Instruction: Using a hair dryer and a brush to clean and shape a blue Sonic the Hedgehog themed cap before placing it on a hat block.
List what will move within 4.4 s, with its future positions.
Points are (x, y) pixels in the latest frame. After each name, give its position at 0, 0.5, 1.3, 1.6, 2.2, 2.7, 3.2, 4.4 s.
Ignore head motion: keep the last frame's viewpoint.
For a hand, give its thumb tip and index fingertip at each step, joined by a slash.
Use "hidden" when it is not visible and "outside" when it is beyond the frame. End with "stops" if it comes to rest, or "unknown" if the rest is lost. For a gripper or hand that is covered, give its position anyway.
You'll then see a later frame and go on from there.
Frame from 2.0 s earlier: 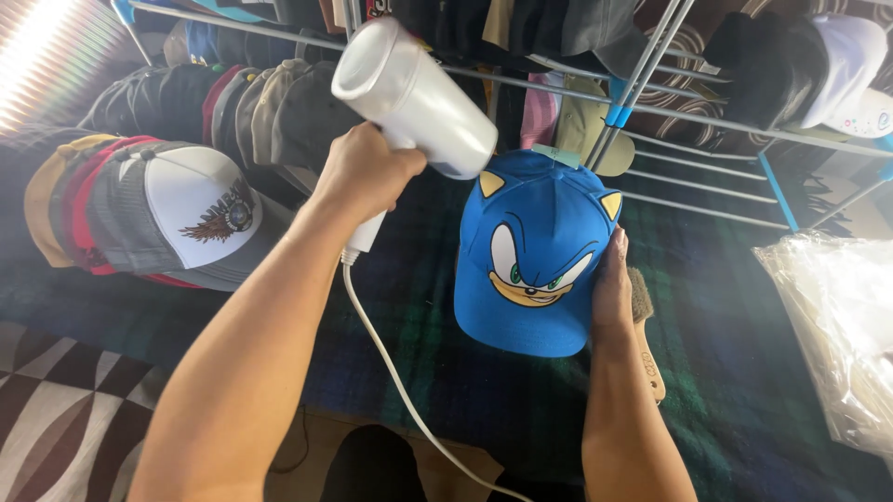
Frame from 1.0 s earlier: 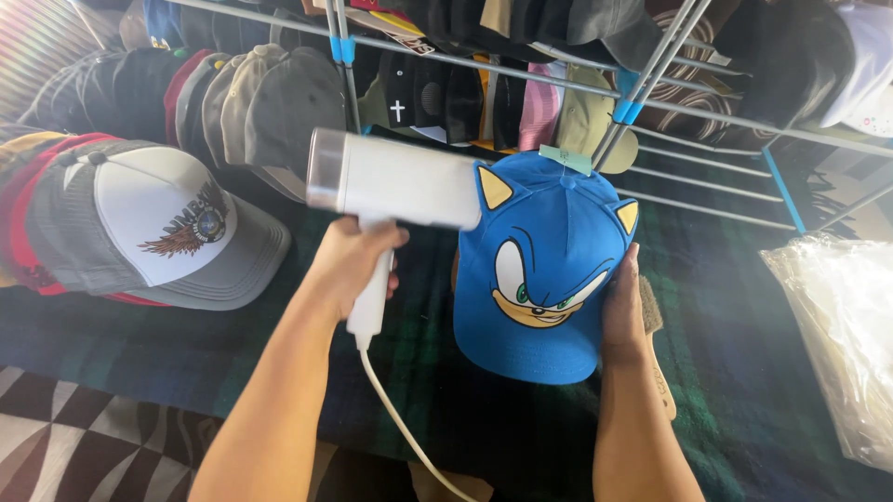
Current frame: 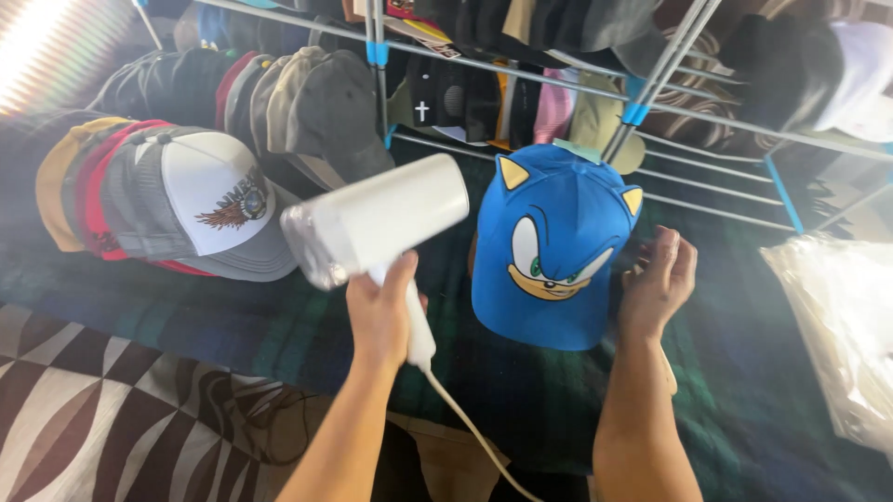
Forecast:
blue Sonic cap with yellow ears: (551, 247) (551, 247) (550, 250) (548, 242) (561, 222) (546, 252) stops
white handheld hair dryer: (380, 224) outside outside hidden hidden (879, 402) (799, 291) (745, 138)
left hand: (413, 249)/(414, 271) (545, 417)/(537, 356) (490, 300)/(480, 269) (466, 292)/(480, 267) (441, 289)/(479, 281) (479, 309)/(474, 277) (478, 312)/(466, 282) (479, 312)/(468, 284)
right hand: (674, 232)/(659, 230) (529, 446)/(521, 375) (719, 260)/(722, 255) (697, 370)/(712, 368) (564, 384)/(572, 331) (751, 374)/(724, 374) (711, 304)/(680, 324) (729, 170)/(728, 199)

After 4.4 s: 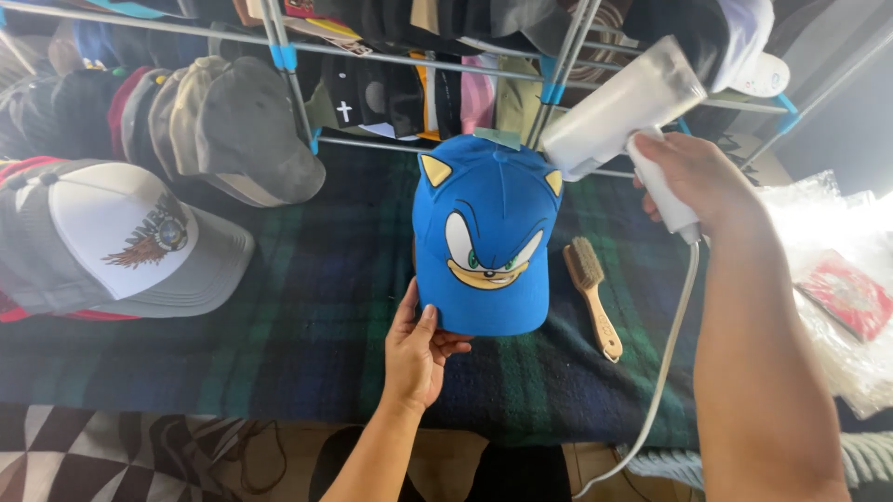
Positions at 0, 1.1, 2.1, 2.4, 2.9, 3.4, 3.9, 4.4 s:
white handheld hair dryer: (628, 116) (650, 253) (656, 265) stops
wooden cleaning brush: (593, 296) (593, 296) (593, 296) (584, 286) (587, 203) (583, 187) (563, 163) (575, 225)
left hand: (430, 307)/(416, 280) (430, 309)/(421, 283) (422, 301)/(422, 288) (419, 302)/(418, 288) (387, 244)/(383, 234) (386, 249)/(394, 247) stops
right hand: (637, 139)/(641, 166) (638, 280)/(670, 276) (569, 277)/(557, 277) (578, 318)/(600, 293) (607, 252)/(612, 217) (604, 230)/(597, 205) (584, 192)/(584, 177) (579, 263)/(586, 242)

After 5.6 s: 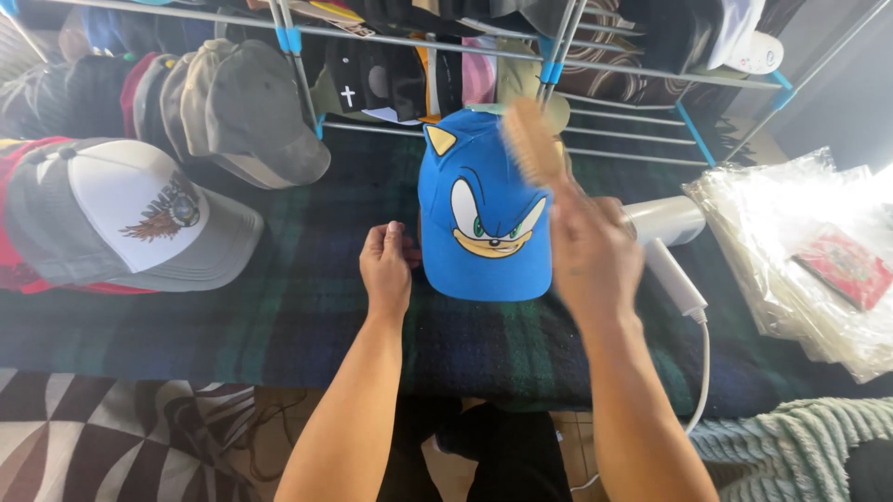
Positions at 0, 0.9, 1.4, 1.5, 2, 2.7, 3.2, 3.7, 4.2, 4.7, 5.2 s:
wooden cleaning brush: (544, 160) (431, 271) (625, 274) (565, 283) (539, 224) (454, 106) (522, 92) (543, 82) (525, 186) (606, 240) (432, 245)
left hand: (393, 225)/(406, 230) (365, 223)/(388, 227) (368, 224)/(392, 227) (368, 223)/(392, 228) (380, 223)/(403, 228) (385, 223)/(405, 229) (387, 223)/(408, 230) (388, 223)/(407, 229) (381, 223)/(401, 229) (370, 227)/(385, 229) (429, 274)/(439, 255)
right hand: (556, 209)/(553, 177) (455, 299)/(443, 276) (635, 320)/(635, 295) (585, 326)/(580, 304) (573, 271)/(563, 247) (488, 120)/(481, 115) (547, 98)/(538, 90) (570, 115)/(568, 92) (553, 237)/(544, 215) (601, 275)/(614, 264) (448, 353)/(442, 312)

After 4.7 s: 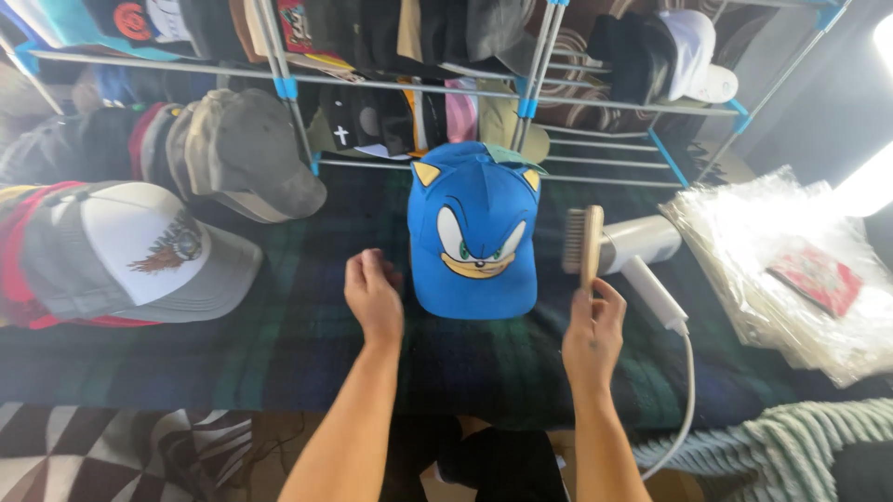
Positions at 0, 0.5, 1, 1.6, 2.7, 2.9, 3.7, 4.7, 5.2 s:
blue Sonic cap with yellow ears: (473, 230) (473, 230) (473, 230) (473, 230) (473, 230) (473, 230) (482, 228) (488, 217) (488, 260)
wooden cleaning brush: (587, 261) (417, 265) (381, 235) (407, 164) (539, 309) (607, 302) (629, 350) stops
left hand: (367, 255)/(381, 256) (421, 296)/(431, 278) (373, 250)/(382, 242) (389, 179)/(379, 198) (517, 346)/(506, 325) (422, 329)/(423, 316) (431, 269)/(428, 261) (424, 198)/(421, 197) (415, 276)/(388, 235)
right hand: (585, 294)/(597, 283) (440, 370)/(433, 331) (563, 299)/(559, 287) (549, 300)/(540, 304) (548, 370)/(556, 339) (613, 346)/(618, 315) (543, 271)/(542, 256) (544, 216)/(542, 203) (561, 277)/(565, 250)

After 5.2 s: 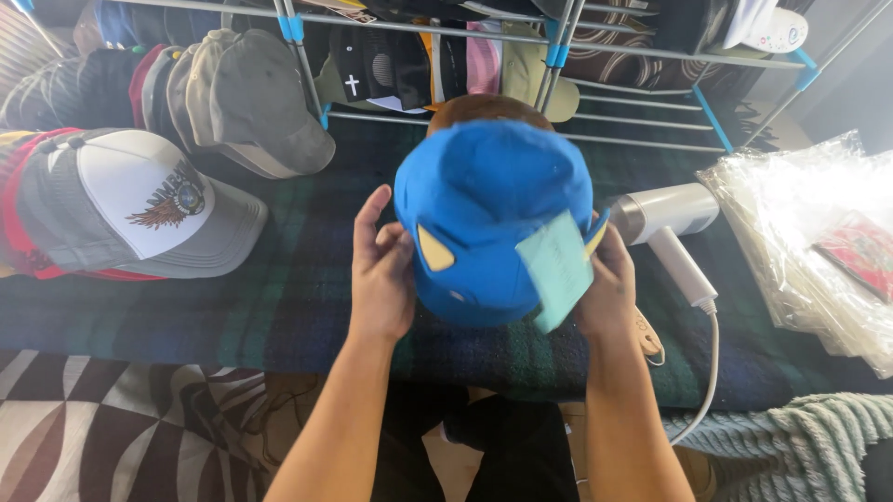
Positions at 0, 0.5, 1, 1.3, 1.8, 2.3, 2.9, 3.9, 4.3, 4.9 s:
blue Sonic cap with yellow ears: (493, 223) (483, 256) (489, 288) (491, 288) (495, 312) (486, 340) (496, 352) (468, 334) (494, 330) (476, 304)
left hand: (412, 239)/(385, 193) (386, 297)/(362, 224) (386, 301)/(407, 241) (424, 401)/(429, 273) (445, 391)/(450, 299) (433, 380)/(464, 355) (425, 364)/(427, 378) (380, 247)/(388, 244) (387, 283)/(397, 268) (386, 273)/(382, 259)
right hand: (572, 243)/(578, 213) (569, 301)/(596, 223) (570, 344)/(579, 258) (572, 330)/(579, 259) (548, 378)/(552, 307) (568, 384)/(525, 346) (574, 380)/(516, 351) (563, 298)/(548, 278) (555, 286)/(537, 252) (547, 295)/(548, 257)

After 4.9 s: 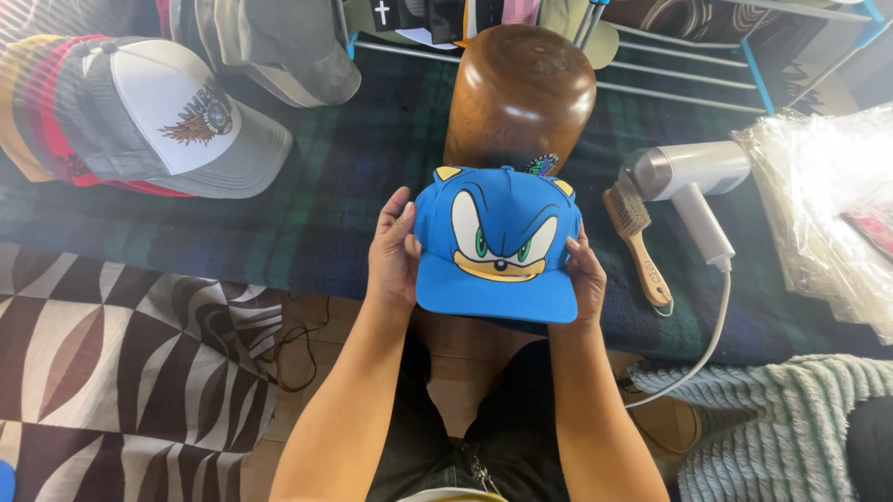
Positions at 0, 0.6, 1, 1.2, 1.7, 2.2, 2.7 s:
blue Sonic cap with yellow ears: (497, 244) (473, 254) (476, 266) (475, 272) (379, 232) (221, 125) (204, 128)
left hand: (410, 207)/(406, 195) (400, 216)/(431, 198) (393, 216)/(430, 208) (385, 217)/(419, 208) (280, 226)/(293, 216) (131, 153)/(126, 152) (136, 163)/(143, 173)
right hand: (567, 241)/(572, 205) (536, 258)/(532, 223) (542, 243)/(529, 216) (536, 237)/(517, 214) (462, 224)/(433, 216) (313, 138)/(316, 116) (283, 160)/(284, 148)

